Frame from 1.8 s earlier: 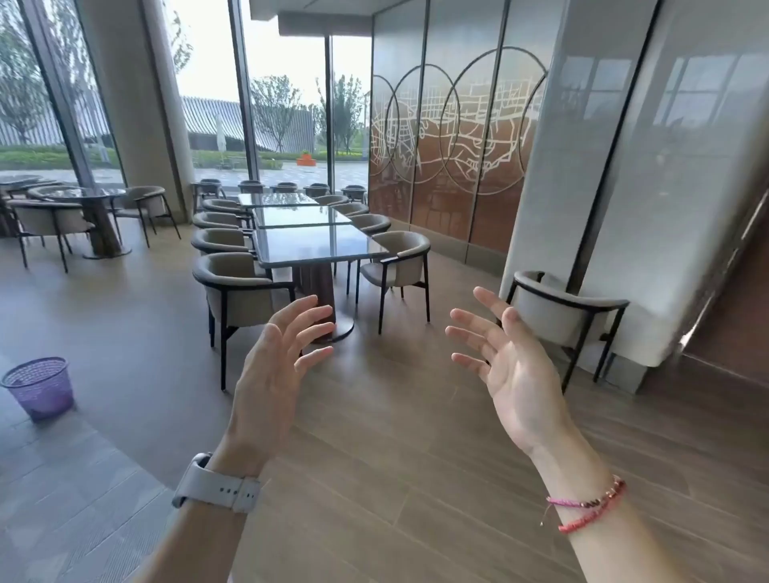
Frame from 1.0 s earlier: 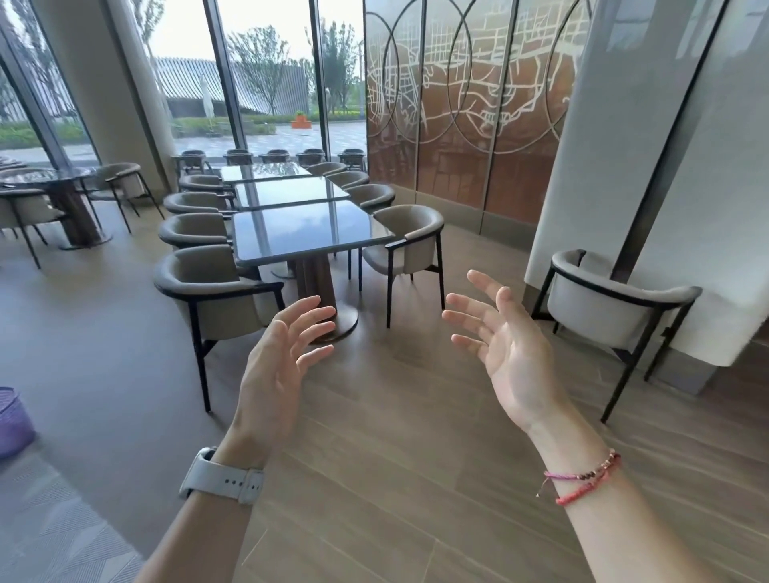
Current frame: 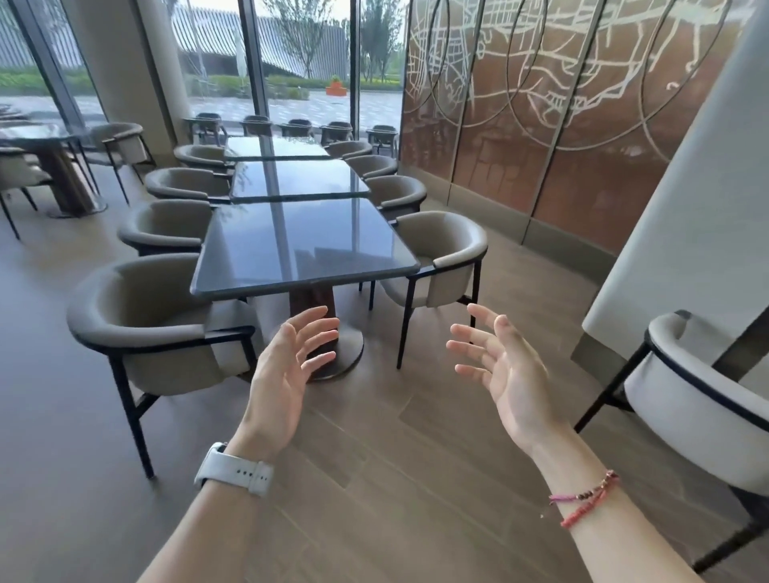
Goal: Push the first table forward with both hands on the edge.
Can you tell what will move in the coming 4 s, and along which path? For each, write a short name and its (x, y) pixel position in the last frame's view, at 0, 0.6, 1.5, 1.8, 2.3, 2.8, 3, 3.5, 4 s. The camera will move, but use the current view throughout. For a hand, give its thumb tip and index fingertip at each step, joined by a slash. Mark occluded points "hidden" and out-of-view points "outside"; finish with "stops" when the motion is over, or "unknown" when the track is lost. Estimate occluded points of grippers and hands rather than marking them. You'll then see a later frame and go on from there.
left hand: (287, 322)/(323, 311) (332, 231)/(346, 234) (344, 248)/(347, 250) (347, 263)/(346, 265) (348, 271)/(342, 267) stops
right hand: (493, 315)/(466, 308) (443, 218)/(428, 221) (384, 232)/(378, 238) (372, 250)/(371, 255) (365, 267)/(368, 260) (366, 267)/(370, 261) stops

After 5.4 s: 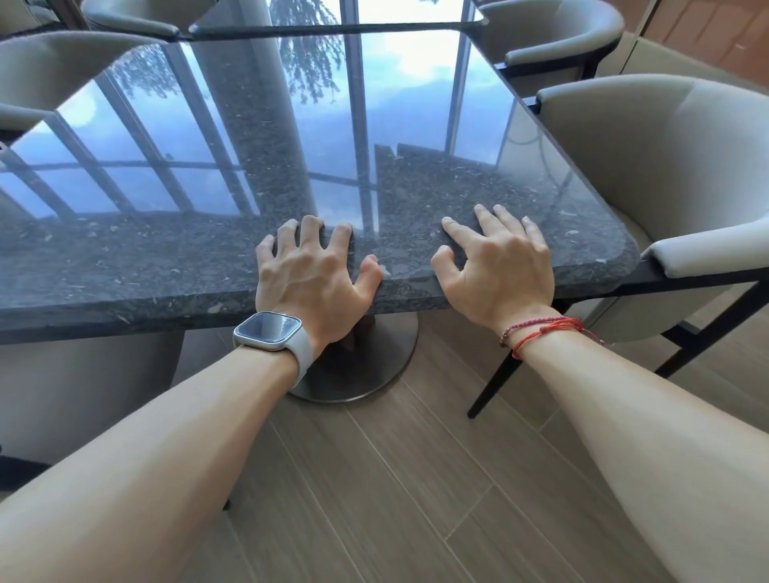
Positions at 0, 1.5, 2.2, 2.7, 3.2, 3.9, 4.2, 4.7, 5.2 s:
dark speckled stone-top table: (298, 138) (308, 131) (257, 119) (247, 108) (247, 108) (247, 108) (221, 116) (223, 120) (225, 141)
left hand: (369, 257)/(340, 237) (403, 231)/(368, 215) (402, 236)/(373, 211) (262, 277)/(284, 262) outside outside/(2, 257) (53, 263)/(55, 239) (41, 270)/(53, 238) (44, 271)/(49, 242)
right hand: (445, 250)/(446, 226) (471, 217)/(467, 197) (447, 230)/(460, 203) (364, 219)/(396, 152) (19, 192)/(140, 117) (111, 251)/(137, 227) (123, 248)/(168, 223) (138, 251)/(171, 225) (130, 260)/(168, 231)

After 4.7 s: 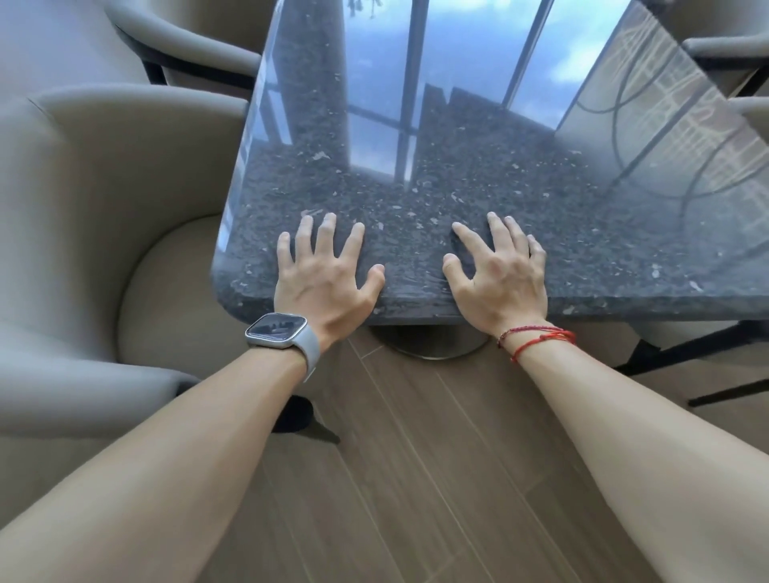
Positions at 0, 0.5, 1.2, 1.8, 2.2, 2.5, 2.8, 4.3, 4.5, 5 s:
dark speckled stone-top table: (499, 120) (495, 143) (501, 140) (498, 137) (488, 133) (486, 133) (477, 130) (463, 124) (476, 118) (476, 118)
left hand: (375, 265)/(353, 226) (380, 267)/(353, 230) (381, 266)/(351, 227) (370, 252)/(344, 215) (361, 242)/(338, 207) (351, 237)/(331, 204) (339, 228)/(320, 194) (310, 203)/(298, 169) (323, 217)/(303, 192) (527, 269)/(505, 232)
right hand: (450, 256)/(457, 228) (448, 265)/(459, 235) (447, 264)/(460, 232) (429, 259)/(450, 227) (418, 252)/(440, 223) (408, 247)/(433, 220) (393, 241)/(420, 217) (358, 221)/(391, 197) (376, 221)/(399, 186) (560, 278)/(576, 246)

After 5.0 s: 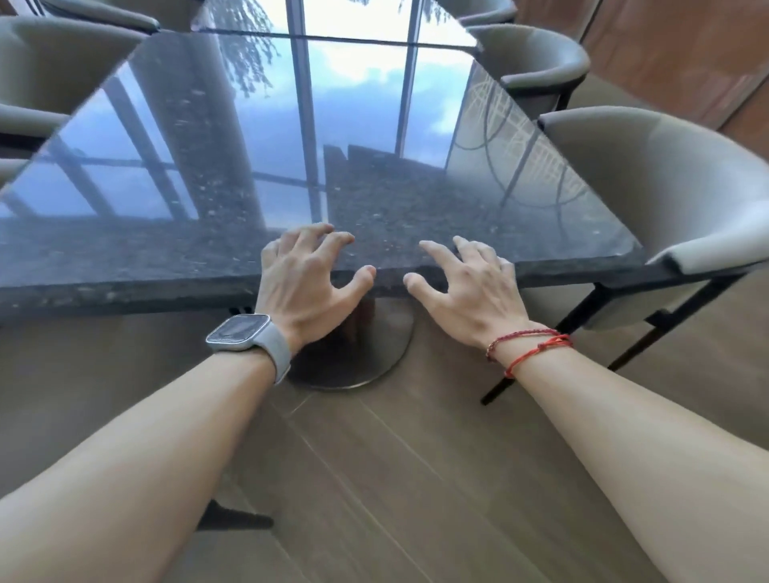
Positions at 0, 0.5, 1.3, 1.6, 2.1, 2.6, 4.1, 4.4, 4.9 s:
dark speckled stone-top table: (306, 138) (354, 142) (369, 148) (369, 147) (369, 150) (325, 141) (319, 146) (322, 146) (332, 142)
left hand: (369, 268)/(350, 240) (498, 258)/(457, 227) (488, 250)/(451, 222) (495, 245)/(457, 221) (497, 244)/(458, 221) (487, 241)/(468, 218) (207, 241)/(194, 222) (209, 241)/(196, 222) (234, 250)/(218, 233)
right hand: (408, 272)/(422, 241) (544, 252)/(555, 224) (508, 236)/(504, 216) (512, 230)/(507, 212) (516, 229)/(510, 210) (505, 233)/(502, 227) (238, 246)/(261, 226) (239, 248)/(262, 226) (290, 263)/(296, 242)

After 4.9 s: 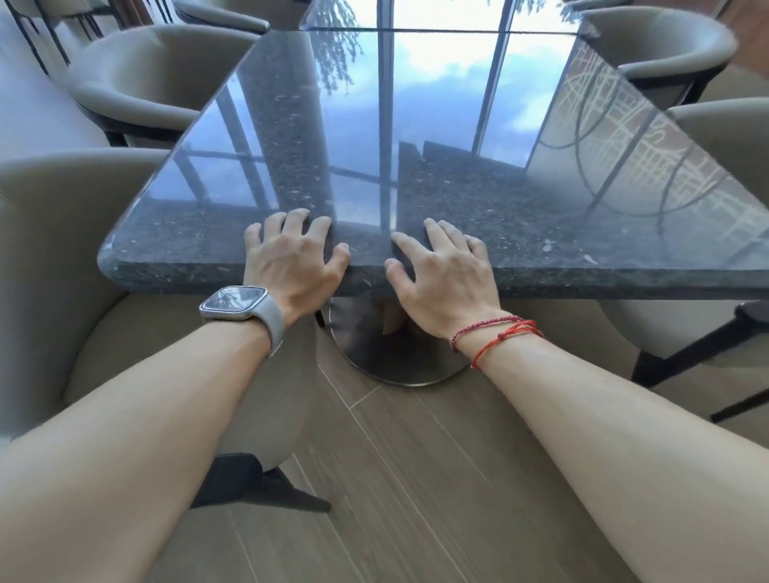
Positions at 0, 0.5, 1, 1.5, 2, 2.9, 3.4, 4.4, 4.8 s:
dark speckled stone-top table: (439, 135) (439, 144) (469, 145) (462, 149) (455, 153) (460, 151) (463, 143) (457, 143) (446, 137)
left hand: (339, 242)/(323, 224) (464, 258)/(430, 229) (466, 251)/(430, 223) (462, 249)/(426, 224) (460, 248)/(428, 218) (462, 248)/(428, 223) (463, 247)/(431, 221) (457, 248)/(429, 222) (456, 250)/(427, 224)
right hand: (393, 258)/(398, 237) (530, 237)/(540, 217) (542, 242)/(538, 222) (543, 243)/(539, 221) (544, 242)/(538, 218) (546, 243)/(540, 220) stops

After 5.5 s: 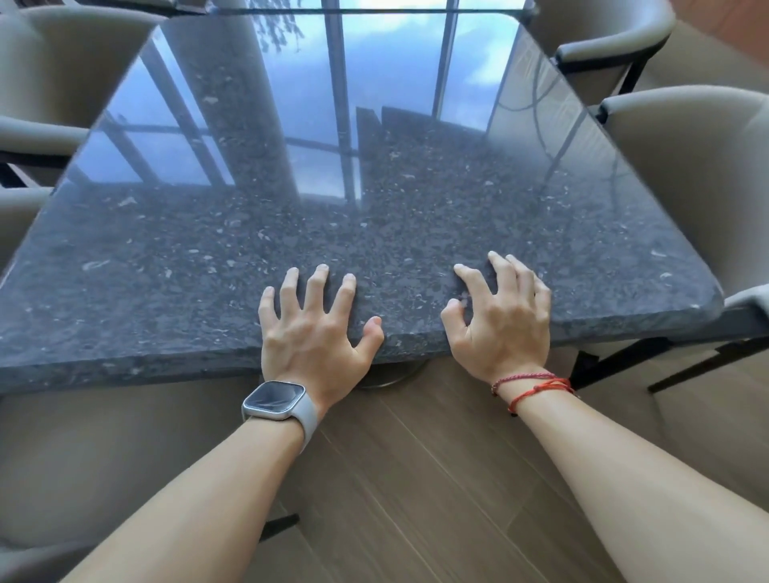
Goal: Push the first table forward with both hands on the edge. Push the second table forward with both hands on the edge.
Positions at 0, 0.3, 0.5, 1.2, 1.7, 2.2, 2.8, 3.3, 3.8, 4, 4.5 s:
left hand: (370, 316)/(341, 282) (377, 313)/(352, 275) (356, 299)/(340, 261) unknown
right hand: (460, 299)/(465, 272) (449, 301)/(467, 262) (478, 297)/(497, 234) unknown

